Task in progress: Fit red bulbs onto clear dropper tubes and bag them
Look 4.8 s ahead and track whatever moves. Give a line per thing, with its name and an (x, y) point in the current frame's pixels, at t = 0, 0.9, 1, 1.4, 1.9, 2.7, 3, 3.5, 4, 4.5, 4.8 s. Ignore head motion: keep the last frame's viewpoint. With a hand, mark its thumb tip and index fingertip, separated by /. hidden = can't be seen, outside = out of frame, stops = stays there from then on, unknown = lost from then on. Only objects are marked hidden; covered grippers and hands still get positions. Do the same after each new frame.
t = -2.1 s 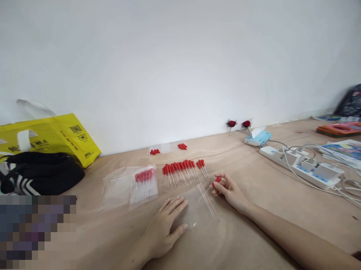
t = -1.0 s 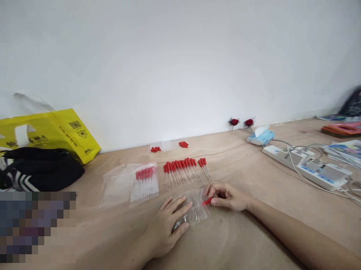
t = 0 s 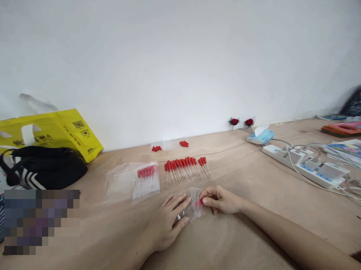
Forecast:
clear zip bag: (190, 206) (199, 207) (199, 206) (198, 204) (185, 220) (192, 208) stops
clear dropper with red bulb: (195, 205) (198, 210) (198, 209) (196, 207) (187, 216) (192, 213) stops
clear dropper with red bulb: (207, 167) (207, 167) (207, 167) (207, 167) (207, 167) (207, 166) (206, 167) (215, 171) (217, 182) (199, 198) (193, 206)
left hand: (185, 219)/(193, 200) (186, 222)/(192, 205) (186, 222)/(192, 205) (185, 223)/(191, 203) (187, 202)/(185, 182) (183, 225)/(192, 210) (184, 225)/(193, 212) (182, 223)/(192, 211) (183, 222)/(193, 210) (181, 222)/(188, 202) (183, 222)/(190, 201)
right hand: (203, 201)/(200, 206) (210, 191)/(207, 195) (208, 201)/(207, 197) (204, 193)/(211, 193) (192, 197)/(192, 184) (205, 158)/(206, 159) (203, 158)/(204, 160) (218, 156)/(216, 160) (225, 168)/(222, 171) (208, 189)/(209, 190) (201, 202)/(201, 201)

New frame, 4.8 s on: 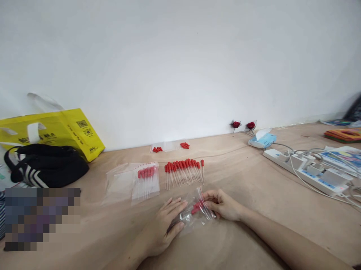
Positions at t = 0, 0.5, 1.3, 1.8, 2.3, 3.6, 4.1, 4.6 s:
clear dropper with red bulb: (203, 170) (203, 170) (210, 173) (222, 190) (225, 186) (197, 214) stops
left hand: (183, 226)/(190, 205) (183, 227)/(190, 208) (179, 228)/(189, 214) (181, 231)/(189, 211) stops
right hand: (201, 206)/(201, 205) (200, 198)/(204, 205) (211, 159)/(213, 164) (229, 174)/(230, 177) (234, 171)/(235, 175) (208, 189)/(211, 191) (202, 166)/(204, 164) unknown

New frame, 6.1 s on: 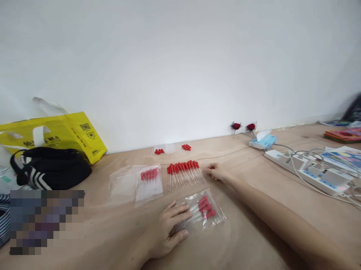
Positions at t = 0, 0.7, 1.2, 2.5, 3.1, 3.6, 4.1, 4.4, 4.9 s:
clear zip bag: (201, 211) (201, 211) (201, 211) (202, 212) (201, 212) (205, 207) (216, 177) (213, 170) (215, 170)
clear zip bag: hidden hidden hidden hidden hidden hidden (123, 184) (123, 182) (115, 180)
clear dropper with red bulb: (204, 218) (204, 218) (204, 218) (204, 218) (204, 218) (210, 214) (221, 176) (220, 172) (220, 167)
clear dropper with red bulb: (198, 209) (198, 209) (198, 209) (198, 209) (198, 209) (203, 206) (216, 177) (215, 173) (215, 168)
clear dropper with red bulb: (201, 213) (201, 213) (201, 213) (201, 213) (201, 213) (205, 210) (219, 177) (218, 173) (217, 168)
clear dropper with red bulb: (196, 205) (196, 205) (196, 205) (196, 205) (196, 205) (200, 204) (214, 177) (213, 174) (213, 169)
clear dropper with red bulb: (200, 172) (212, 171) (220, 185) (196, 208) (194, 206) (198, 203) (212, 176) (211, 173) (210, 169)
left hand: (187, 234)/(194, 214) (187, 235)/(194, 213) (186, 234)/(193, 211) (187, 234)/(192, 211) (187, 234)/(192, 210) (186, 229)/(191, 209) (123, 188)/(113, 187) (115, 192)/(114, 193) (106, 191)/(107, 186)
right hand: (204, 171)/(204, 172) (216, 158)/(214, 164) (229, 172)/(227, 174) (206, 200)/(210, 202) (212, 197)/(209, 202) (213, 195)/(219, 197) (216, 163)/(214, 163) (206, 169)/(206, 163) (211, 178)/(207, 175)

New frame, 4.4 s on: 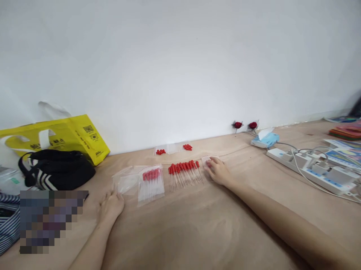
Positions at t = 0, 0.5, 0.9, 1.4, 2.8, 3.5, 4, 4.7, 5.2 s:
clear zip bag: (125, 182) (118, 180) (194, 218) (199, 208) (203, 212) stops
clear dropper with red bulb: (200, 172) (200, 172) (199, 171) (207, 168) (202, 212) stops
clear dropper with red bulb: hidden (196, 171) (196, 171) (196, 171) (196, 171) (196, 171) (196, 170) (200, 169) (227, 184)
left hand: (118, 192)/(117, 193) (109, 191)/(110, 186) (177, 208)/(187, 200) (188, 228)/(192, 206) (189, 231)/(196, 207) (185, 228)/(191, 215) (183, 231)/(191, 219) (184, 231)/(191, 217) (184, 230)/(191, 215)
right hand: (207, 168)/(207, 163) (212, 178)/(209, 175) (201, 167)/(201, 166) (206, 164)/(204, 161) (210, 208)/(206, 207) (199, 171)/(201, 170) (195, 167)/(196, 163) (199, 154)/(200, 158) (235, 170)/(235, 175)

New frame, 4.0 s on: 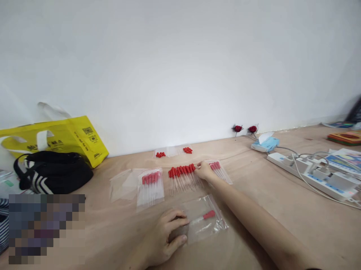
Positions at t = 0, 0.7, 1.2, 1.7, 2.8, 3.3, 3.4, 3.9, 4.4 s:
clear dropper with red bulb: (197, 174) (201, 172) (229, 189) (217, 196) (202, 215) stops
clear dropper with red bulb: hidden (198, 176) (198, 176) (198, 176) (198, 176) (197, 176) (197, 176) (211, 170) (227, 187)
left hand: (184, 238)/(192, 225) (185, 238)/(192, 223) (185, 237)/(192, 221) (184, 235)/(189, 209) (185, 230)/(195, 217) unknown
right hand: (196, 171)/(197, 166) (200, 157)/(201, 161) (237, 174)/(237, 179) (226, 187)/(226, 188) (208, 178)/(208, 179) unknown

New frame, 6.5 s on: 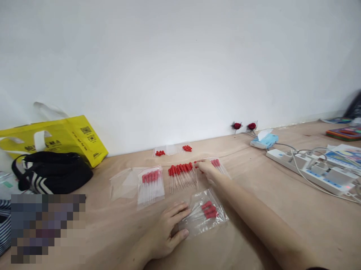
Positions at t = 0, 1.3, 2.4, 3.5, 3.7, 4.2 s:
clear dropper with red bulb: (197, 174) (200, 208) stops
clear dropper with red bulb: (192, 174) (192, 174) (194, 172) (226, 187) (225, 190) (210, 213)
left hand: (187, 233)/(193, 211) (185, 231)/(189, 204) (186, 234)/(184, 227) (187, 234)/(191, 208) (187, 234)/(191, 209) (187, 235)/(190, 211)
right hand: (193, 166)/(193, 165) (209, 200)/(211, 200) (187, 161)/(187, 159) (228, 184)/(230, 179) (227, 186)/(229, 183) (220, 206)/(217, 206)

